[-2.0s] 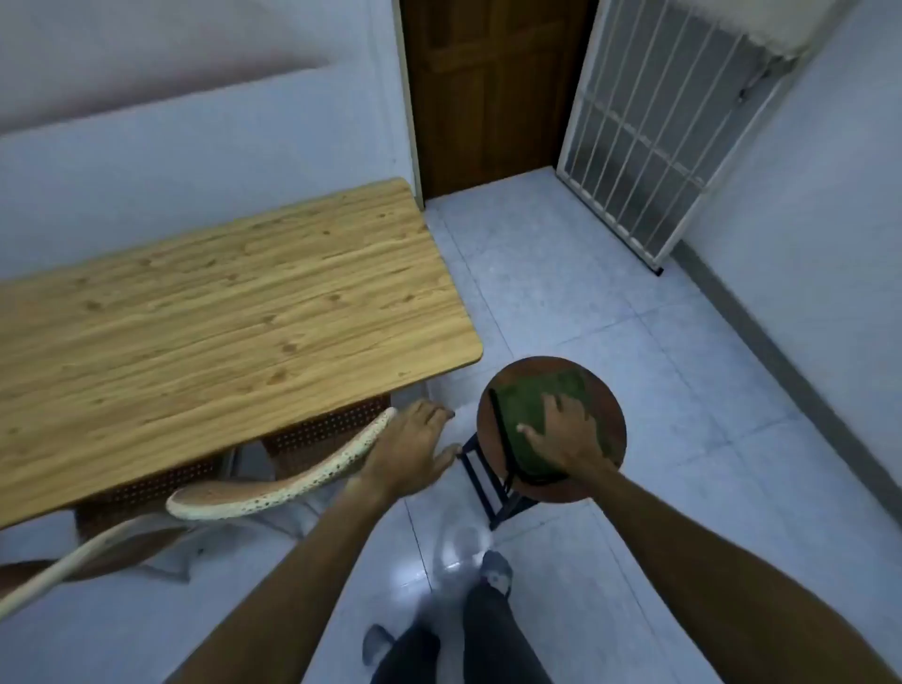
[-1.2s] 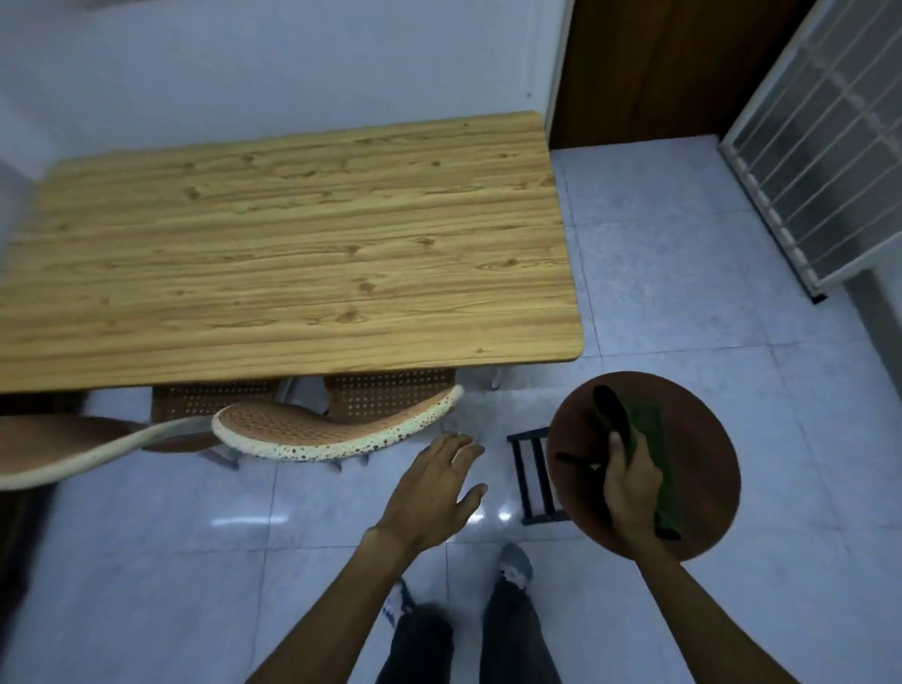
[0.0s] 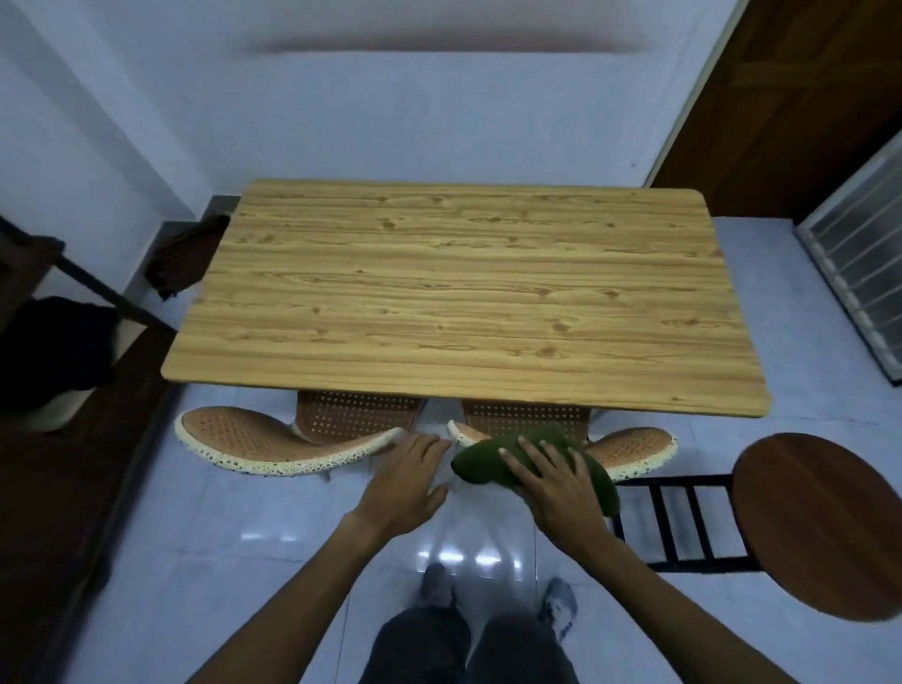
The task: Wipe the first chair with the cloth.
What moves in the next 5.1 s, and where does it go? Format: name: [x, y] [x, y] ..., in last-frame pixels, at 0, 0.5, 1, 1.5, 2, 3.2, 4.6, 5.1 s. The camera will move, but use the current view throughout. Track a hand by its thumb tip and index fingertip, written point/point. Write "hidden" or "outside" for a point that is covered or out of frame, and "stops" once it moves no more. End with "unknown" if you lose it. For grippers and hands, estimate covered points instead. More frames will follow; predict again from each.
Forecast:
green cloth with black trim: [530, 463] [471, 450] [468, 451] [585, 465] [554, 461] [514, 464] [658, 423] [611, 465]
left hand: [449, 482]/[446, 442] [425, 459]/[416, 426] [423, 475]/[416, 437] [552, 526]/[551, 460] [502, 493]/[499, 432] [466, 486]/[459, 420] [543, 495]/[522, 439] [545, 498]/[518, 445]
right hand: [520, 490]/[508, 447] [447, 441]/[446, 424] [449, 445]/[449, 413] [585, 506]/[566, 455] [553, 488]/[541, 450] [497, 479]/[490, 439] [654, 410]/[638, 420] [555, 473]/[579, 460]

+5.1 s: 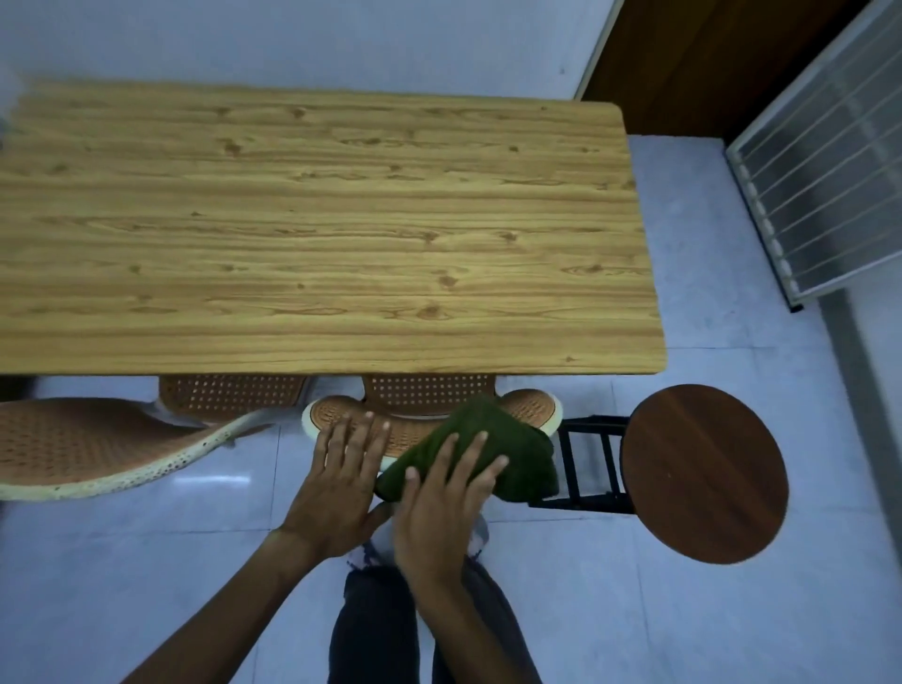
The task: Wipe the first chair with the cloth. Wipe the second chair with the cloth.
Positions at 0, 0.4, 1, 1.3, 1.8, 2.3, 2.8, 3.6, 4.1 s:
green cloth with black trim: [479, 451] [538, 431] [454, 450] [396, 419] [497, 425] [474, 402] [451, 442] [496, 438] [424, 450]
left hand: [402, 495]/[380, 432] [410, 495]/[380, 424] [402, 470]/[374, 415] [404, 470]/[374, 415] [402, 468]/[376, 411] [403, 468]/[377, 413] [394, 480]/[374, 414] [464, 435]/[429, 458] [375, 446]/[378, 446]
right hand: [413, 468]/[448, 444] [528, 401]/[525, 391] [407, 442]/[388, 427] [385, 409]/[399, 414] [454, 432]/[451, 421] [439, 439]/[453, 427] [389, 474]/[395, 432] [529, 408]/[546, 416] [467, 437]/[472, 435]

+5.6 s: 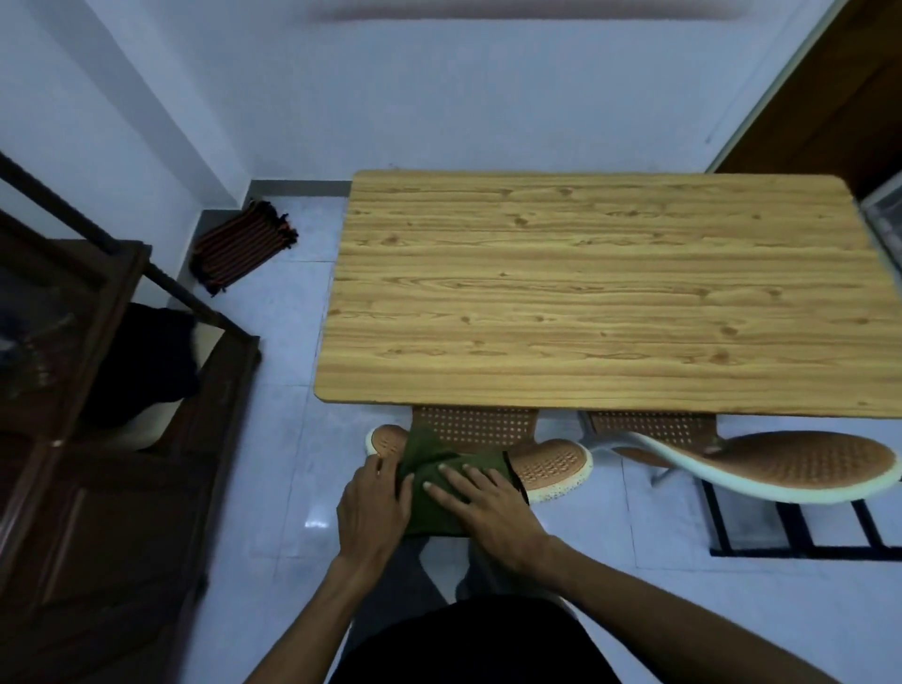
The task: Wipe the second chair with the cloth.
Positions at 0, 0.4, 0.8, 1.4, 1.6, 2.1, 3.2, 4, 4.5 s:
green cloth with black trim: [454, 482] [383, 440] [391, 428] [507, 487] [464, 489] [565, 463] [525, 476] [481, 478] [501, 452]
left hand: [411, 479]/[402, 465] [324, 455]/[325, 431] [306, 437]/[312, 416] [414, 522]/[409, 459] [416, 526]/[408, 459] [431, 517]/[410, 457] [445, 497]/[407, 452] stops
right hand: [469, 536]/[432, 482] [368, 467]/[359, 432] [358, 451]/[366, 428] [487, 529]/[493, 483] [423, 520]/[438, 474] [559, 458]/[576, 443] [499, 481]/[519, 460] [471, 489]/[462, 470] [512, 443]/[523, 445]

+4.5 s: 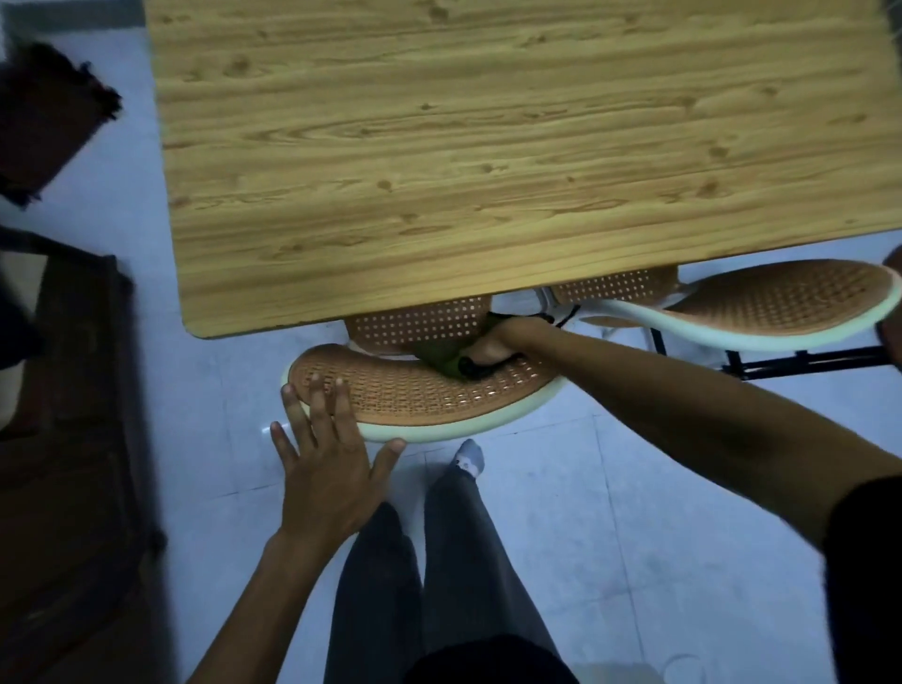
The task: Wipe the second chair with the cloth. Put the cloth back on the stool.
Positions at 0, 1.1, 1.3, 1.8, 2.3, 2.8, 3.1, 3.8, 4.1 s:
green cloth with black trim: [458, 358] [438, 404] [437, 401] [440, 426] [694, 458] outside outside outside outside
left hand: [398, 438]/[339, 389] [397, 438]/[337, 385] [391, 439]/[335, 383] [396, 450]/[335, 380] [630, 421]/[605, 335] outside outside outside outside
right hand: [471, 347]/[483, 343] [437, 491]/[424, 391] [465, 468]/[427, 395] [445, 502]/[416, 435] [704, 511]/[728, 427] outside outside outside outside

